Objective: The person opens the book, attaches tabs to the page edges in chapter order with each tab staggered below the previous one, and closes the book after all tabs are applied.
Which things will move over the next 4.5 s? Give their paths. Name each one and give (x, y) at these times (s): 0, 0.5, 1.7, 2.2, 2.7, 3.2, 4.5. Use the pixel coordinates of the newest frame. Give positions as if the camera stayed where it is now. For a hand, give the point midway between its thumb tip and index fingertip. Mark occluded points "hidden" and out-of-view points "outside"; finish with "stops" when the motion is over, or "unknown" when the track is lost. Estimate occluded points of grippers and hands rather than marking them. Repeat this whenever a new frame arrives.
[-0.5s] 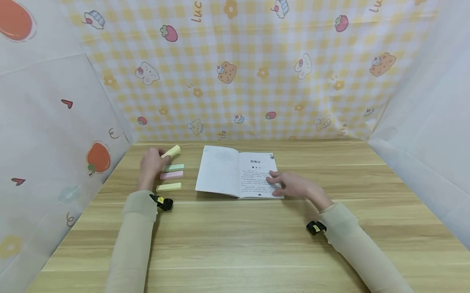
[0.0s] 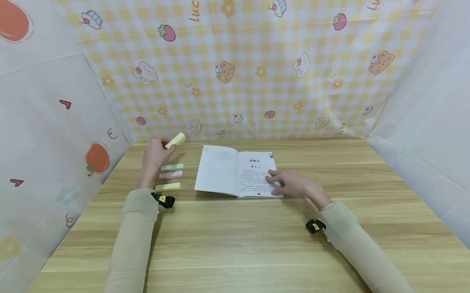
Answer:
yellow sticky tab pad: (175, 142) (179, 136) (201, 132) (215, 137) (227, 144) (237, 149) (252, 163)
left hand: (167, 145) (171, 139) (193, 136) (207, 141) (220, 147) (229, 153) (244, 167)
right hand: (266, 187) (266, 187) (265, 167) (268, 157) (268, 154) (265, 154) (257, 164)

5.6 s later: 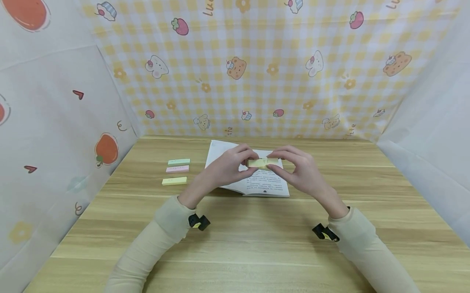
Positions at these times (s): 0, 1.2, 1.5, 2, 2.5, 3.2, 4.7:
yellow sticky tab pad: (262, 164) (258, 154) (259, 153) (259, 150) (270, 150) (283, 147) (306, 151)
single yellow sticky tab: hidden (275, 152) (277, 149) (286, 143) (294, 138) (303, 133) (324, 129)
left hand: (254, 166) (250, 157) (251, 155) (252, 153) (262, 152) (276, 150) (301, 151)
right hand: (267, 164) (277, 153) (281, 151) (290, 145) (299, 139) (308, 136) (330, 131)

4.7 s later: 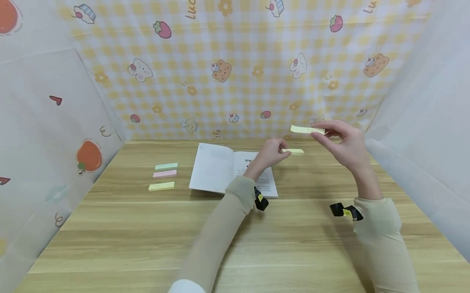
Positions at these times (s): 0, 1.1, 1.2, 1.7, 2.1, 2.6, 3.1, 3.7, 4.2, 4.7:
yellow sticky tab pad: (292, 151) (293, 163) stops
single yellow sticky tab: (308, 130) (308, 132) (307, 133) (306, 133) (304, 134) (303, 135) (302, 135) (299, 134) (297, 136) (294, 138)
left hand: (287, 151) (287, 163) (287, 164) (287, 164) (287, 163) (288, 160) (286, 153) (285, 146) (278, 144) (272, 145)
right hand: (313, 132) (313, 133) (312, 133) (310, 134) (309, 135) (307, 135) (306, 135) (304, 134) (301, 135) (297, 138)

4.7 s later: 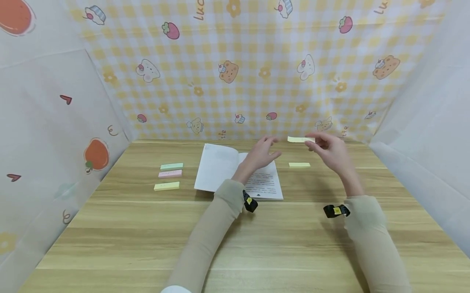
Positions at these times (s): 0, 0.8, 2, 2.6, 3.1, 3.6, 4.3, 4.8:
single yellow sticky tab: (301, 140) (287, 144) (280, 152) (280, 157) stops
left hand: (278, 147) (272, 149) (267, 156) (268, 159) (267, 162) stops
right hand: (304, 140) (290, 143) (282, 152) (282, 156) stops

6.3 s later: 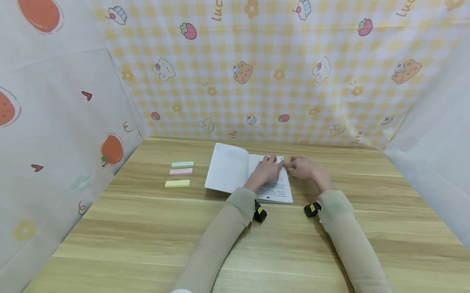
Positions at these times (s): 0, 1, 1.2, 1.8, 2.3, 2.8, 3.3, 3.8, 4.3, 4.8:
left hand: (280, 165) (280, 165) (280, 166) (280, 165) (281, 167) (282, 164) (279, 161) (282, 159) (285, 157) (284, 155)
right hand: (285, 168) (283, 168) (283, 168) (281, 167) (280, 168) (283, 165) (283, 163) (283, 161) stops

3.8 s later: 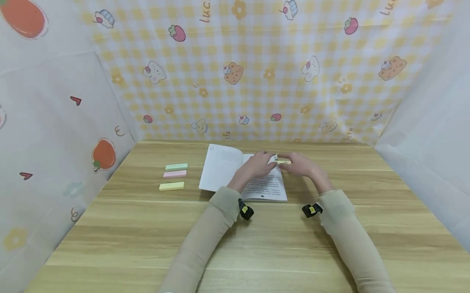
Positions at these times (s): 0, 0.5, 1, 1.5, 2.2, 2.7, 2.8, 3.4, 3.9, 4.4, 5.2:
left hand: (274, 158) (277, 155) (276, 154) (269, 155) (259, 156) (253, 162) (252, 164) (247, 175) (244, 181) (243, 185) (247, 187)
right hand: (276, 160) (276, 157) (277, 157) (278, 159) (275, 166) (277, 177) (276, 178) (275, 188) (276, 191) (276, 192) (273, 194)

